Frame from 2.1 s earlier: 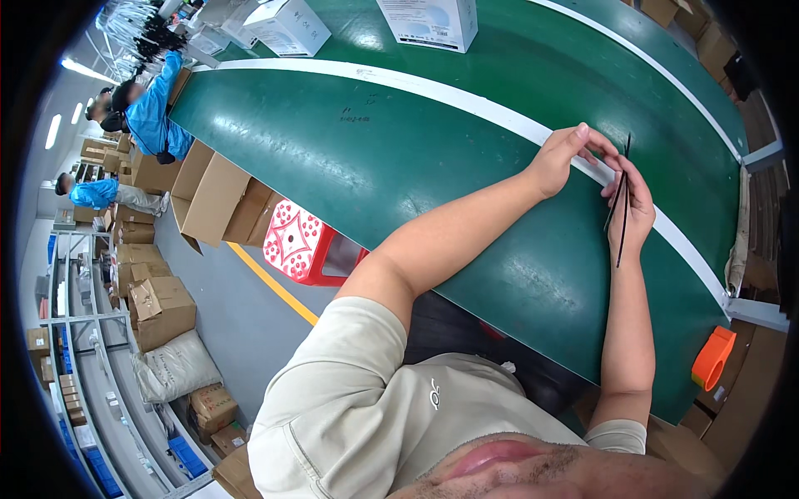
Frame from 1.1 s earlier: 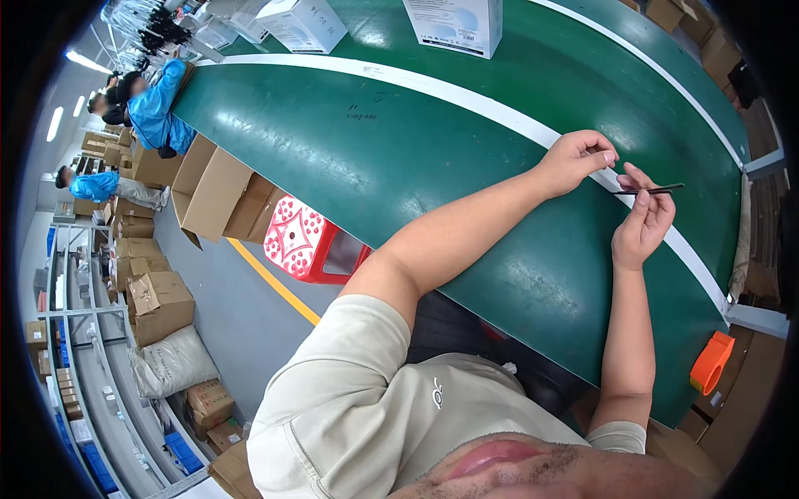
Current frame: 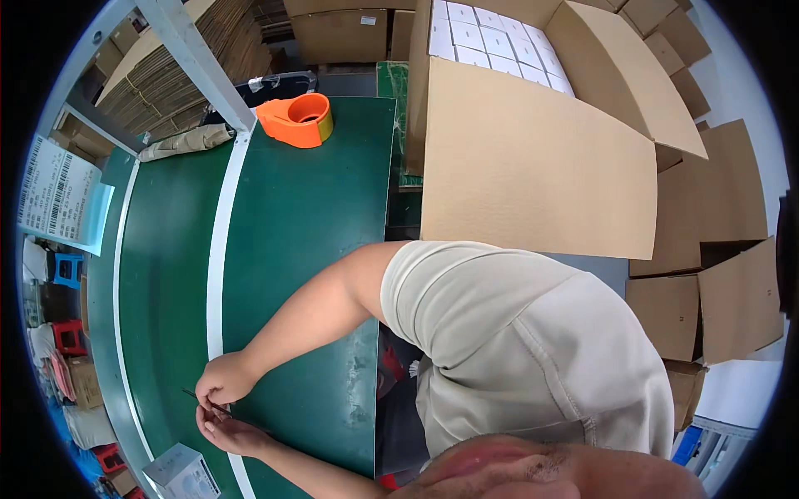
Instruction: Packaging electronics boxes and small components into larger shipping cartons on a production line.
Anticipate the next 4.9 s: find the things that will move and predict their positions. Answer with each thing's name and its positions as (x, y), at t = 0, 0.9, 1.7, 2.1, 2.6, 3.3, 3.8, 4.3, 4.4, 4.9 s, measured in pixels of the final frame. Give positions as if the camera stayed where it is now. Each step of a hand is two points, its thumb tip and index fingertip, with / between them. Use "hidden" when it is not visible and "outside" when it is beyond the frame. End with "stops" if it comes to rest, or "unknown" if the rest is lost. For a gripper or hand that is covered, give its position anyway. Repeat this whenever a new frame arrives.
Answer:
thin black cable ties: (210, 404) (216, 411) (192, 404) (222, 411) (217, 273) (252, 126) hidden hidden hidden hidden
white desk fan box: (182, 474) (182, 474) (182, 474) (182, 474) (182, 474) (182, 474) (182, 474) (158, 393) (177, 385) (243, 393)
left hand: (204, 425)/(196, 406) (201, 434)/(196, 408) (205, 429)/(199, 405) (207, 430)/(202, 405) (201, 410)/(201, 393) (188, 392)/(191, 386) (188, 395)/(191, 390) (191, 413)/(194, 405) (192, 427)/(194, 422) outside
right hand: (214, 405)/(213, 409) (214, 397)/(204, 407) (213, 398)/(201, 395) (213, 398)/(203, 403) (203, 374)/(194, 378) (252, 135)/(249, 125) (123, 396)/(103, 403) (143, 394)/(107, 388) (155, 374)/(113, 350) (262, 368)/(175, 324)

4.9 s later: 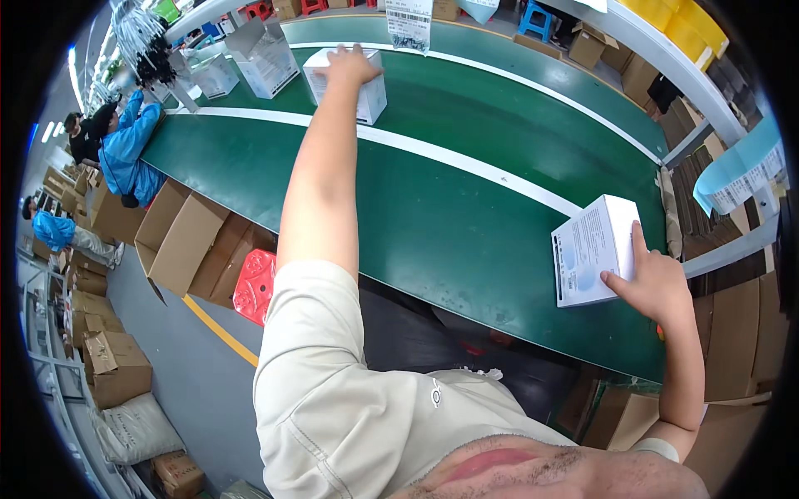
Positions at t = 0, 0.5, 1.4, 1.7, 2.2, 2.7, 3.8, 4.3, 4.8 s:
white desk fan box: (597, 251) (589, 251) (598, 272) (607, 272) (627, 279) (630, 289) stops
white desk fan box: (348, 86) (346, 87) (544, 224) (551, 235) (572, 246) (574, 246) (577, 267) stops
white desk fan box: (265, 59) (265, 59) (265, 59) (265, 59) (265, 59) (265, 59) (298, 58) (431, 165) (485, 223)
left hand: (370, 64)/(348, 41) (381, 70)/(365, 50) (585, 272)/(592, 225) (589, 289)/(599, 236) (605, 295)/(620, 247) (608, 301)/(620, 258) (287, 67)/(273, 65) (371, 169)/(356, 163) (394, 210)/(393, 176)
right hand: (606, 275)/(638, 219) (600, 255)/(626, 212) (589, 169)/(582, 169) (584, 171)/(584, 183) (604, 182)/(603, 196) (556, 163)/(560, 158) (500, 200)/(498, 198) (488, 167)/(484, 143) (471, 192)/(456, 165)

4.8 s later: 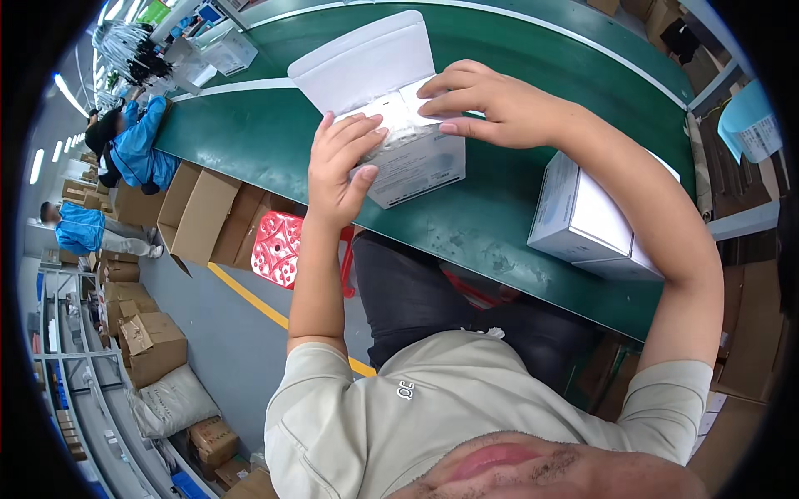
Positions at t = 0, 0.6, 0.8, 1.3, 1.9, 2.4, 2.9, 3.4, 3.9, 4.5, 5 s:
white desk fan box: (634, 249) (634, 249) (634, 249) (634, 249) (634, 249) (634, 249) (634, 249) (634, 249) (634, 249) (652, 235) (660, 237)
white desk fan box: (582, 210) (582, 210) (582, 210) (582, 210) (582, 210) (582, 210) (582, 210) (582, 210) (582, 210) (600, 206) (608, 209)
white desk fan box: (402, 145) (410, 140) (412, 141) (409, 149) (531, 183) (508, 183) (547, 192) (538, 192) (546, 174) stops
left hand: (367, 152)/(357, 118) (373, 168)/(365, 139) (373, 161)/(368, 135) (374, 170)/(372, 148) (484, 118)/(502, 106) (456, 126)/(494, 133) (513, 161)/(528, 146) (500, 162)/(516, 154) (514, 174)/(515, 151) (514, 169)/(511, 135) (519, 172)/(513, 135)
right hand: (449, 127)/(430, 100) (452, 133)/(433, 97) (442, 131)/(417, 101) (450, 154)/(420, 131) (453, 131)/(456, 125) (443, 127)/(454, 123) (465, 141)/(473, 135) (477, 137)/(482, 135) (606, 91)/(614, 93) (640, 181)/(648, 182) (647, 207)/(654, 208)

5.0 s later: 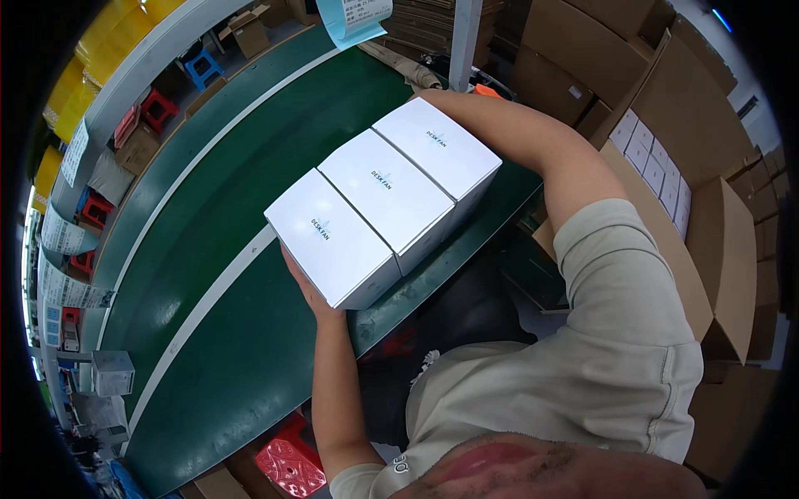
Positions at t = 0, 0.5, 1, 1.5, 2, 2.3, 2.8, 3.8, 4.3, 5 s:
thin black cable ties: hidden hidden hidden hidden (257, 190) (227, 242) (238, 231) (239, 228) (287, 184) hidden
white desk fan box: (439, 150) (440, 151) (441, 151) (402, 188) (402, 188) (402, 188) (402, 188) (402, 188) (402, 188) (457, 130)
white desk fan box: (388, 196) (389, 193) (388, 194) (370, 209) (370, 209) (370, 209) (370, 209) (370, 209) (370, 209) (392, 183)
white desk fan box: (330, 240) (332, 238) (334, 234) (333, 238) (338, 232) (340, 234) (339, 232) (342, 234) (336, 234) (347, 224)
left hand: (322, 257)/(292, 239) (306, 261)/(289, 239) (309, 258)/(289, 233) (326, 253)/(287, 235) (301, 258)/(291, 228) (303, 255)/(292, 225) (304, 257)/(292, 229) (303, 258)/(292, 230) (324, 255)/(288, 235) (310, 261)/(292, 231)
right hand: (416, 138)/(422, 129) (418, 143)/(423, 135) (429, 141)/(434, 133) (389, 95)/(393, 88) (254, 126)/(193, 46) (251, 177)/(175, 109) (262, 175)/(195, 111) (265, 169)/(203, 116) (251, 114)/(226, 108) (403, 114)/(402, 120)

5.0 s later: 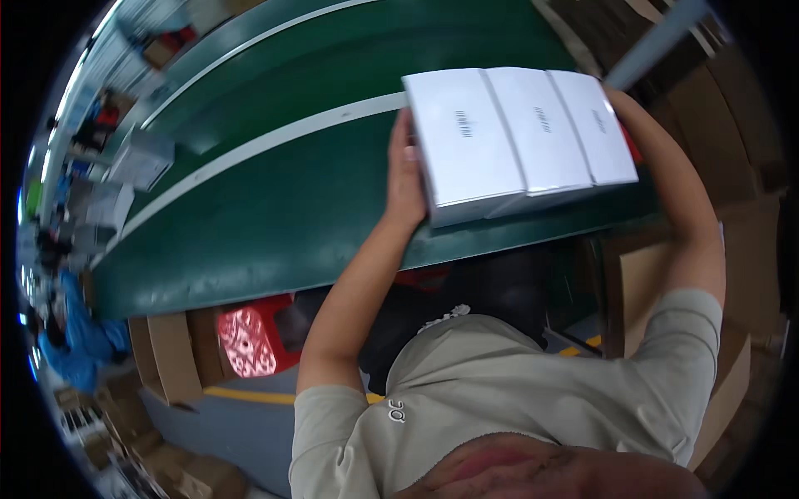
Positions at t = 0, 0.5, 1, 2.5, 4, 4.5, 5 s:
white desk fan box: (595, 130) (602, 105) stops
white desk fan box: (538, 133) (561, 165) stops
white desk fan box: (463, 141) (475, 163) stops
white desk fan box: (142, 158) (142, 158) (163, 143) (409, 159) (430, 152) (414, 157) (434, 151)
left hand: (414, 151)/(408, 115) (260, 119)/(254, 115) (162, 134)/(147, 121) (413, 275)/(432, 207) (445, 227)/(438, 155) unknown
right hand: (559, 83)/(552, 88) (552, 34)/(545, 21) (380, 131)/(388, 120) (342, 100)/(358, 112) (355, 107)/(374, 114) stops

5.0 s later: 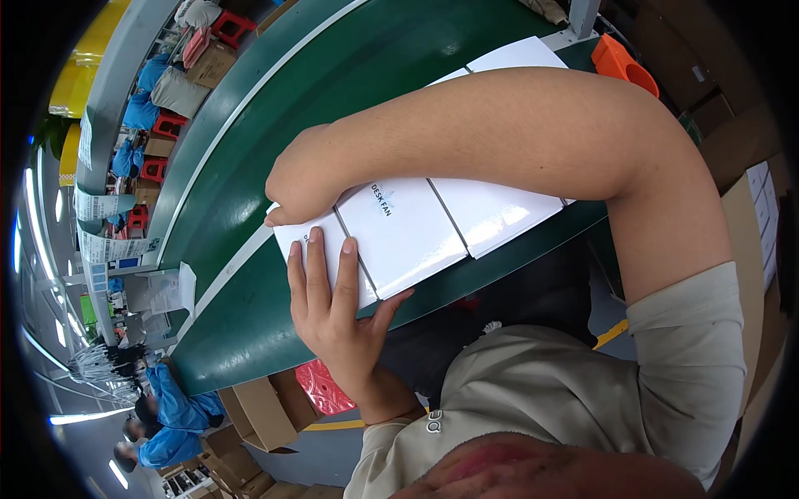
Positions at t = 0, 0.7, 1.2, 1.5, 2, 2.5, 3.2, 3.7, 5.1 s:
white desk fan box: (323, 259) (322, 255) (304, 272) (341, 248) (359, 274) (340, 278) (333, 266) (330, 270) (339, 268)
white desk fan box: (154, 291) (154, 291) (154, 291) (154, 291) (154, 291) (154, 291) (154, 291) (154, 291) (196, 289)
white paper sheet: (186, 287) (186, 287) (186, 287) (186, 287) (186, 287) (186, 287) (193, 254) (225, 202) (225, 201)
left hand: (406, 286)/(353, 239) (407, 287)/(356, 240) (327, 305)/(329, 284) (356, 293)/(368, 275) (355, 283)/(360, 269) (247, 263)/(241, 261) (225, 246)/(213, 245) (297, 197)/(286, 175) (199, 284)/(196, 288)
right hand: (277, 224)/(303, 204) (276, 221)/(302, 204) (264, 231)/(282, 209) (286, 202)/(291, 188) (318, 263)/(323, 245) (324, 260)/(322, 247) (340, 266)/(331, 251) (333, 266)/(324, 253) (334, 266)/(323, 254)

